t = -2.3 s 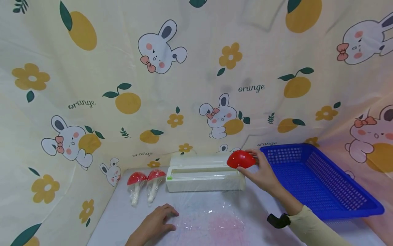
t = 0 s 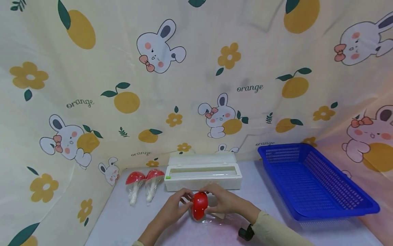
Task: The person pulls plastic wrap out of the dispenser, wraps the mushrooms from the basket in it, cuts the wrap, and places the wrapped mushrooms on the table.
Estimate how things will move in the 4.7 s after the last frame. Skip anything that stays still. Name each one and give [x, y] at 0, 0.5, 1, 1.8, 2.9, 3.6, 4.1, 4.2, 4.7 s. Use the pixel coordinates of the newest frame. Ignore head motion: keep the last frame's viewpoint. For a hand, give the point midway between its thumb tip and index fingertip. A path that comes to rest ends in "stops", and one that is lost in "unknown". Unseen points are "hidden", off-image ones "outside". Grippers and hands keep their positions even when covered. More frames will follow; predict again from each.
red-capped toy mushroom: [203, 206] [205, 207] [206, 206] [206, 202] [208, 198] [206, 196] [205, 193] stops
clear plastic wrap sheet: [209, 216] [211, 213] [214, 208] [212, 204] [212, 199] [211, 197] [211, 192] stops
left hand: [197, 199] [197, 200] [200, 201] [201, 199] [206, 195] [206, 190] [204, 186] stops
right hand: [205, 201] [223, 210] [239, 225] [226, 203] [225, 207] [227, 203] [230, 193] [227, 196] [221, 193]

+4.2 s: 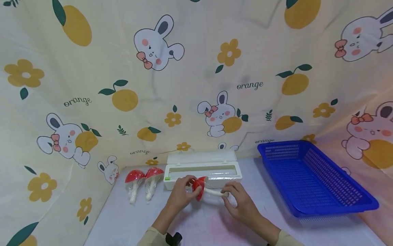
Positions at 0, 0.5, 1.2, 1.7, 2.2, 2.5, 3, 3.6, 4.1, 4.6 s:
red-capped toy mushroom: [204, 190] [204, 190] [204, 189] [204, 188] [204, 183] [203, 183] [200, 171] [197, 161] [197, 154] [197, 150]
clear plastic wrap sheet: [211, 190] [210, 190] [209, 189] [209, 188] [209, 184] [208, 184] [205, 173] [203, 163] [203, 157] [203, 153]
left hand: [203, 184] [203, 183] [203, 184] [202, 182] [202, 182] [200, 183] [198, 173] [195, 162] [195, 156] [194, 152]
right hand: [226, 194] [221, 191] [225, 190] [220, 195] [223, 189] [223, 185] [220, 174] [218, 163] [219, 156] [219, 152]

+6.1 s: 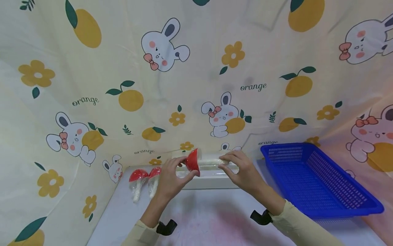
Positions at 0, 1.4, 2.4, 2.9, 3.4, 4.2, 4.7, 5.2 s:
red-capped toy mushroom: [199, 161] [200, 194] [200, 191] [200, 187] [199, 183] [198, 171] [198, 166] [199, 163]
clear plastic wrap sheet: [206, 163] [207, 191] [206, 192] [206, 188] [205, 184] [203, 172] [204, 167] [204, 164]
left hand: [197, 164] [197, 194] [197, 189] [197, 185] [193, 180] [196, 172] [196, 167] [195, 163]
right hand: [223, 163] [220, 198] [215, 198] [218, 192] [219, 187] [218, 175] [219, 170] [219, 165]

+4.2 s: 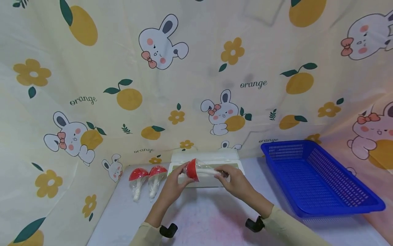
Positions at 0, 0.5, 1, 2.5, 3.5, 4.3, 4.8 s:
red-capped toy mushroom: [198, 170] [198, 165] [198, 162] [199, 164] [200, 185] [201, 192] [202, 191]
clear plastic wrap sheet: [203, 171] [204, 166] [204, 163] [204, 164] [205, 186] [206, 194] [207, 193]
left hand: [196, 171] [196, 165] [195, 162] [195, 163] [196, 184] [199, 190] [200, 191]
right hand: [218, 174] [219, 168] [219, 164] [221, 165] [220, 190] [219, 197] [219, 199]

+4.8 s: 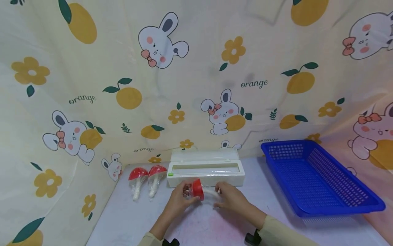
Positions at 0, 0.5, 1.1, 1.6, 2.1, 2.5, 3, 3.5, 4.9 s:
red-capped toy mushroom: [202, 191] [202, 190] [199, 193] [198, 195] stops
left hand: [200, 190] [200, 191] [188, 190] [175, 176] [178, 172] stops
right hand: [219, 199] [219, 193] [220, 193] [220, 194] [216, 190] [208, 181] [199, 172] [190, 169] [177, 173]

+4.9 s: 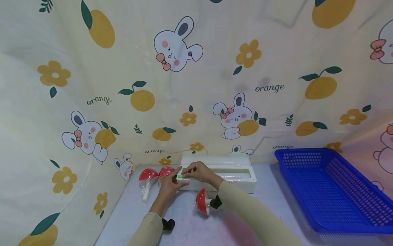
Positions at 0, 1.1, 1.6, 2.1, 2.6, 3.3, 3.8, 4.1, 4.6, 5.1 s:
green slide cutter: [180, 176] [179, 177] [181, 176] [185, 176] [187, 176] [212, 177] [233, 178] [246, 178] [249, 178] [252, 178]
right hand: [187, 176] [186, 176] [187, 177] [191, 178] [193, 178] [217, 178] [239, 179] [251, 179] [255, 179] [259, 179]

